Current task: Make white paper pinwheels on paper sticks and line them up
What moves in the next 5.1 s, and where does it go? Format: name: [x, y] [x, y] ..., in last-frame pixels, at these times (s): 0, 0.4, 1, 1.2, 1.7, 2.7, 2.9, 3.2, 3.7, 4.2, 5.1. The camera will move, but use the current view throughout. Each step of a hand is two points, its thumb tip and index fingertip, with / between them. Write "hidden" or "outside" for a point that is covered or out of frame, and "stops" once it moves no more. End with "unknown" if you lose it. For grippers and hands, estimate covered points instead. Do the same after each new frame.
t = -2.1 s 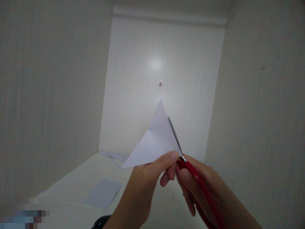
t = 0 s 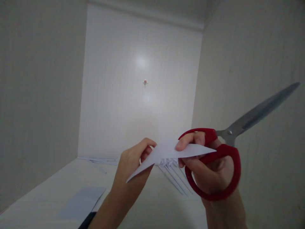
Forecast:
folded white paper: [166, 151] [150, 140] [139, 120] [128, 127] [132, 123] [128, 125] [128, 125] [128, 125] [130, 126] stops
red-handled scissors: [224, 140] [213, 159] [208, 139] [206, 140] [181, 164] [175, 152] stops
left hand: [159, 155]/[160, 159] [170, 162]/[171, 169] [158, 144]/[156, 146] [158, 141]/[156, 145] [155, 137]/[153, 142] [159, 137]/[157, 137] [160, 136]/[157, 136] [159, 136]/[157, 135] [163, 139]/[161, 138] stops
right hand: [177, 153]/[196, 151] [172, 158]/[186, 161] [195, 147]/[190, 152] [213, 156]/[187, 148] [169, 173]/[176, 174] [166, 154]/[177, 160] [167, 153]/[177, 160] [168, 153]/[179, 162] [170, 153]/[176, 156] [173, 153]/[177, 157] [169, 153]/[175, 156]

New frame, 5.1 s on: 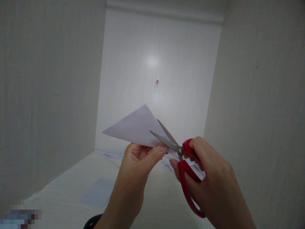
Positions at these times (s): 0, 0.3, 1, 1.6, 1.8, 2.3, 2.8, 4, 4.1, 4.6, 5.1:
folded white paper: [139, 127] [139, 128] [140, 129] [140, 129] [140, 129] [156, 139] [158, 139] [149, 142] [150, 141] [157, 145] [173, 143]
red-handled scissors: [183, 155] [184, 154] [184, 154] [189, 153] [199, 155] [196, 159] [197, 159] [197, 162] [196, 162] [198, 159] [214, 154]
left hand: [170, 142]/[168, 139] [170, 143]/[169, 140] [171, 143]/[170, 141] [170, 142]/[168, 142] [169, 142]/[165, 142] [175, 160]/[175, 157] [176, 160]/[175, 155] [177, 158]/[173, 157] [176, 156]/[172, 158] [175, 154]/[171, 154] [158, 153]/[152, 154]
right hand: [178, 157]/[184, 161] [182, 158]/[185, 162] [182, 157]/[185, 160] [184, 158]/[192, 161] [182, 156]/[190, 159] [177, 157]/[181, 163] [178, 162]/[179, 165] [177, 163]/[181, 162] [178, 162]/[181, 161] [179, 160]/[185, 157] [191, 157]/[197, 154]

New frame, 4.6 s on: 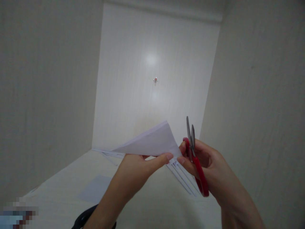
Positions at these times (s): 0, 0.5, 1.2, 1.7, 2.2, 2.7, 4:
folded white paper: [153, 142] [170, 141] [177, 131] [179, 185] [172, 163] [158, 171] [154, 164]
red-handled scissors: [193, 156] [207, 153] [216, 146] [218, 158] [204, 149] [186, 163] [167, 180]
left hand: [171, 152]/[168, 152] [154, 151]/[149, 152] [149, 136]/[147, 130] [168, 168]/[170, 152] [164, 157]/[166, 150] [166, 156]/[166, 157] [158, 145]/[152, 158]
right hand: [175, 158]/[181, 155] [186, 154]/[193, 152] [198, 143]/[205, 144] [195, 154]/[202, 153] [185, 152]/[188, 148] [166, 164]/[172, 159] [159, 169]/[160, 170]

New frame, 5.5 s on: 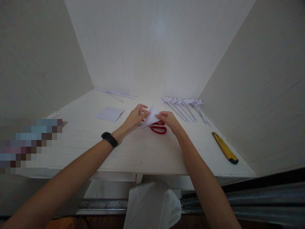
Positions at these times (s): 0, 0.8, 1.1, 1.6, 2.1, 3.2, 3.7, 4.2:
folded white paper: [151, 118] [153, 112] [153, 118] [150, 117] [147, 112] [151, 116] [152, 115] [154, 115]
left hand: [151, 114]/[148, 109] [149, 119]/[152, 112] [151, 118]/[151, 117] [152, 115]/[152, 116] [147, 112]/[149, 109] [151, 116]/[150, 116] [150, 120]/[148, 120] [149, 122]/[149, 119]
right hand: [154, 116]/[158, 119] [155, 114]/[156, 111] [153, 115]/[155, 114] [154, 115]/[152, 115] [157, 119]/[147, 106] [151, 119]/[151, 115] [152, 117]/[153, 115] [153, 116]/[155, 114]

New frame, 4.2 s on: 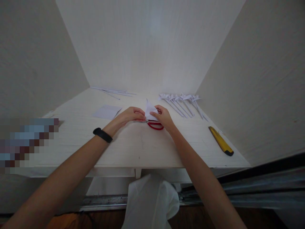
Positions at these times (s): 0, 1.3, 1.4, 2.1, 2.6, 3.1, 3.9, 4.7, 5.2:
left hand: [146, 118]/[146, 116] [146, 118]/[146, 114] [145, 118]/[146, 114] [143, 117]/[143, 112] [143, 115]/[142, 110] [142, 114]/[141, 109] [142, 111]/[140, 107] stops
right hand: [150, 113]/[151, 111] [150, 112]/[152, 110] [150, 112]/[152, 110] [153, 108]/[153, 110] [154, 109]/[154, 111] stops

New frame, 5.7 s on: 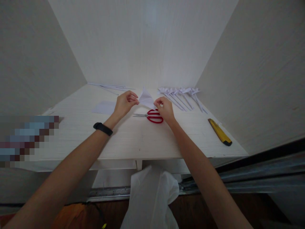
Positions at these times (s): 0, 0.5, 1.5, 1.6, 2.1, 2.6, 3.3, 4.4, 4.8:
folded white paper: [146, 100] [145, 101] [145, 99] [145, 98] [144, 97] [144, 97] [147, 103] [150, 107] [151, 108]
left hand: [140, 104]/[137, 100] [139, 104]/[136, 100] [139, 103]/[135, 98] [139, 103]/[135, 98] [138, 102]/[135, 98] [137, 102]/[134, 98] [142, 107]/[140, 103] [142, 110]/[142, 106] [143, 113]/[143, 108]

